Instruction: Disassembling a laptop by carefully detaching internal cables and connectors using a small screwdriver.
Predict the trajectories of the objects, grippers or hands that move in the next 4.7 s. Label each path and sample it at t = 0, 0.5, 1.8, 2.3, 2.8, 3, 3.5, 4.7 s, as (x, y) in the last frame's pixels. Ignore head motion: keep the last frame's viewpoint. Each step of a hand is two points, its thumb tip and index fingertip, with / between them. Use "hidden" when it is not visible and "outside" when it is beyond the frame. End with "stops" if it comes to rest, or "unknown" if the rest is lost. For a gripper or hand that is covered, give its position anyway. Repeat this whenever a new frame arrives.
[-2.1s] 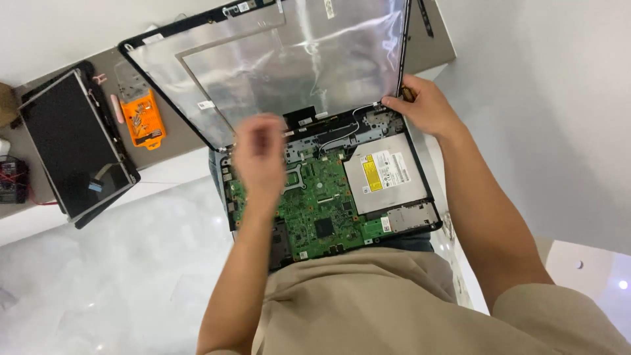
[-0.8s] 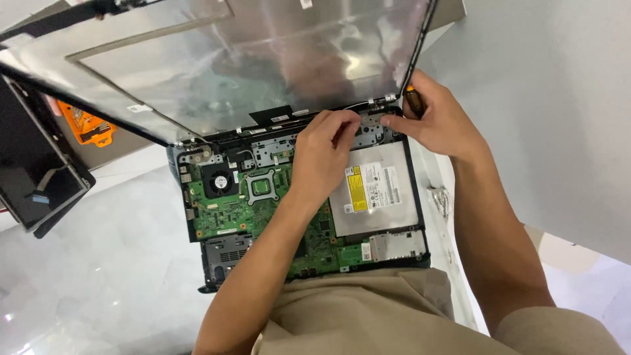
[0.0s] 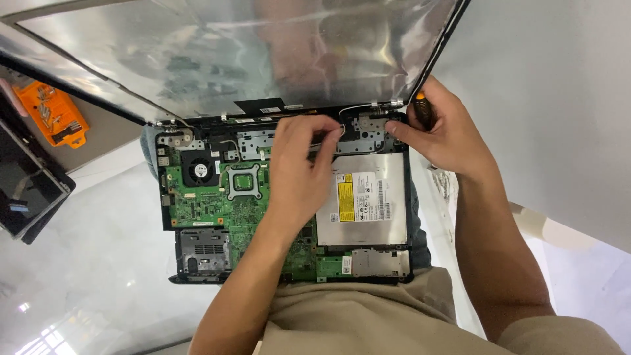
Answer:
left hand: (331, 132)/(336, 127) (331, 161)/(334, 153) (125, 103)/(122, 103) (134, 101)/(128, 101) (99, 113)/(94, 116) (115, 111)/(109, 114) (123, 113)/(113, 115) (326, 144)/(335, 139)
right hand: (388, 121)/(390, 92) (393, 120)/(392, 90) (391, 117)/(398, 81) (396, 119)/(407, 90) (387, 123)/(397, 81) (390, 121)/(401, 90) (388, 123)/(395, 83) (388, 122)/(398, 95)

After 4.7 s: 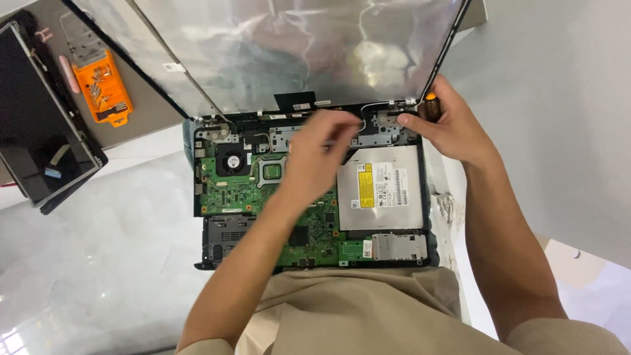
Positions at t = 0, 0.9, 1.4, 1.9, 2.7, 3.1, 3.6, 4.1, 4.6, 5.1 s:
orange and black screwdriver: (431, 106) (435, 108) (432, 106) (434, 107) (433, 105) (489, 119) (419, 101) (413, 102) stops
left hand: (350, 128)/(358, 122) (392, 122)/(392, 124) (395, 122)/(393, 122) (393, 120)/(395, 119) (120, 86)/(122, 66) (130, 75)/(156, 63) (132, 73)/(154, 58) (130, 76)/(159, 54) stops
right hand: (401, 114)/(410, 90) (404, 112)/(408, 84) (405, 115)/(407, 88) (406, 113)/(406, 86) (407, 113)/(410, 93) (495, 98)/(493, 88) (419, 90)/(424, 85) (410, 95)/(415, 89) (406, 97)/(414, 90) (411, 95)/(417, 89)

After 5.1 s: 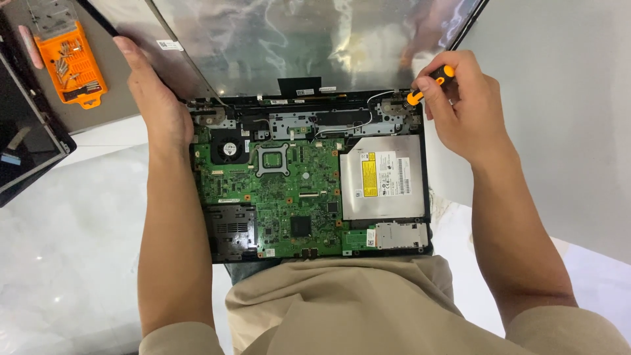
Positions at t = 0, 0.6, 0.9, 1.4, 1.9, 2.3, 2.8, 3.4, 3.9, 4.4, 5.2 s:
orange and black screwdriver: (426, 89) (419, 91) (419, 91) (420, 99) (410, 108) (413, 108) (416, 109) (436, 91) (430, 100) (420, 110) (443, 107)
left hand: (119, 45)/(150, 24) (119, 45)/(150, 23) (120, 45)/(141, 27) (122, 48)/(153, 27) (121, 50)/(153, 29) (124, 52)/(155, 36) (126, 51)/(149, 86) (125, 50)/(147, 86) (125, 51)/(148, 83) (123, 52)/(161, 67) (122, 51)/(165, 56)
right hand: (424, 80)/(430, 75) (420, 93)/(417, 82) (413, 89)/(446, 87) (408, 96)/(404, 95) (412, 90)/(444, 107) (389, 107)/(396, 84) (409, 120)/(407, 107) (420, 103)/(416, 99) (414, 110)/(413, 103) (407, 120)/(408, 110) (433, 113)/(426, 108)

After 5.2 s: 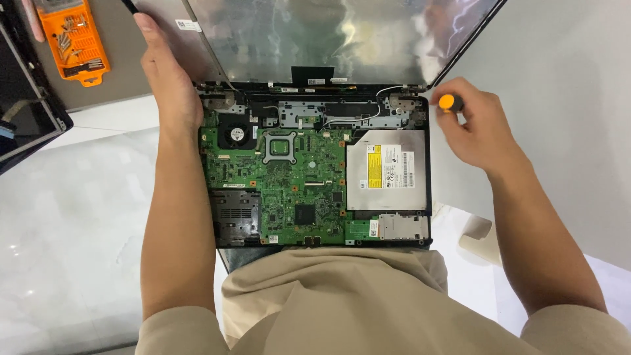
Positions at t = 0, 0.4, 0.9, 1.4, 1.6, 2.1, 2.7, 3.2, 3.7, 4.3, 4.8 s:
orange and black screwdriver: (449, 104) (425, 120) (442, 111) (431, 133) (430, 136) (425, 123) (431, 116) (440, 110) (431, 113) (435, 118) (485, 92)
left hand: (140, 23)/(179, 34) (142, 24)/(184, 19) (140, 24)/(182, 12) (140, 24)/(182, 22) (140, 25)/(184, 18) (140, 26)/(178, 40) (141, 22)/(158, 59) (138, 22)/(171, 44) (138, 23)/(181, 25) (139, 23)/(169, 51) (138, 23)/(171, 4)
right hand: (439, 109)/(432, 103) (402, 121)/(395, 105) (416, 102)/(415, 100) (409, 117)/(404, 107) (410, 120)/(402, 108) (413, 121)/(403, 108) (408, 112)/(404, 110) (413, 108)/(407, 100) (407, 108)/(406, 105) (412, 107)/(409, 103) (481, 74)/(458, 83)

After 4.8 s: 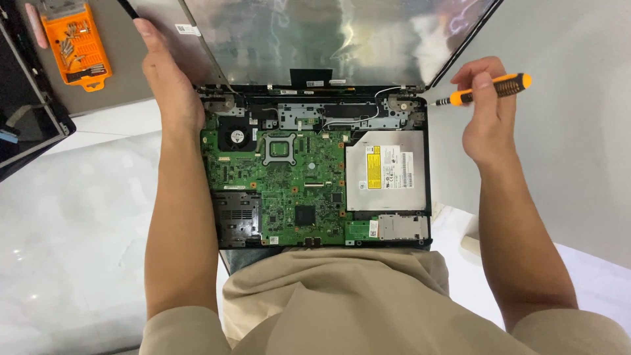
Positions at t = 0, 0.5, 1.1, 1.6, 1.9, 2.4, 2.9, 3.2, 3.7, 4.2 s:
orange and black screwdriver: (483, 92) (438, 83) (433, 81) (426, 88) (425, 79) (432, 79) (416, 92) (416, 93) stops
left hand: (141, 28)/(174, 9) (139, 28)/(179, 14) (140, 27)/(176, 34) (143, 30)/(163, 27) (142, 25)/(162, 23) (136, 15)/(156, 25) (136, 29)/(160, 17) (137, 29)/(175, 20) (137, 29)/(157, 27) (135, 29)/(165, 15)
right hand: (479, 74)/(456, 83) (420, 76)/(429, 91) (412, 81)/(424, 93) (403, 89)/(405, 87) (403, 93)/(414, 67) (427, 91)/(422, 64) (414, 88)/(425, 76) (405, 91)/(429, 74) (416, 104)/(423, 81) (419, 105)/(424, 86)

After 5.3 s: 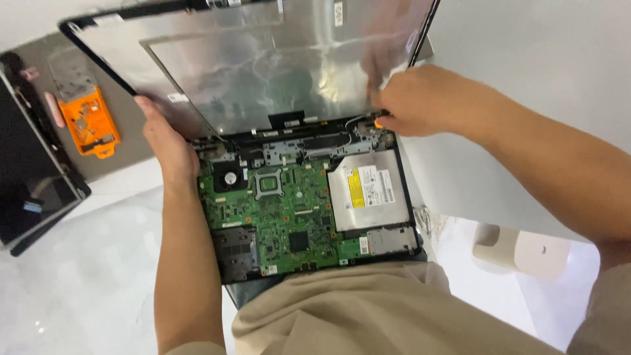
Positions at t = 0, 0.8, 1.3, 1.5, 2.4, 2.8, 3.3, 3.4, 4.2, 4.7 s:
left hand: (139, 100)/(155, 98) (144, 108)/(166, 98) (141, 109)/(164, 116) (141, 106)/(161, 128) (145, 107)/(169, 102) (141, 107)/(161, 94) (140, 109)/(157, 96) (140, 109)/(161, 96) (143, 110)/(165, 91) (143, 108)/(170, 88)
right hand: (384, 125)/(397, 122) (395, 129)/(391, 117) (390, 125)/(395, 127) (385, 125)/(395, 122) (385, 123)/(404, 128) (385, 124)/(403, 127) (396, 120)/(384, 125) (398, 120)/(389, 128) (380, 131)/(391, 127) (372, 134)/(389, 126)

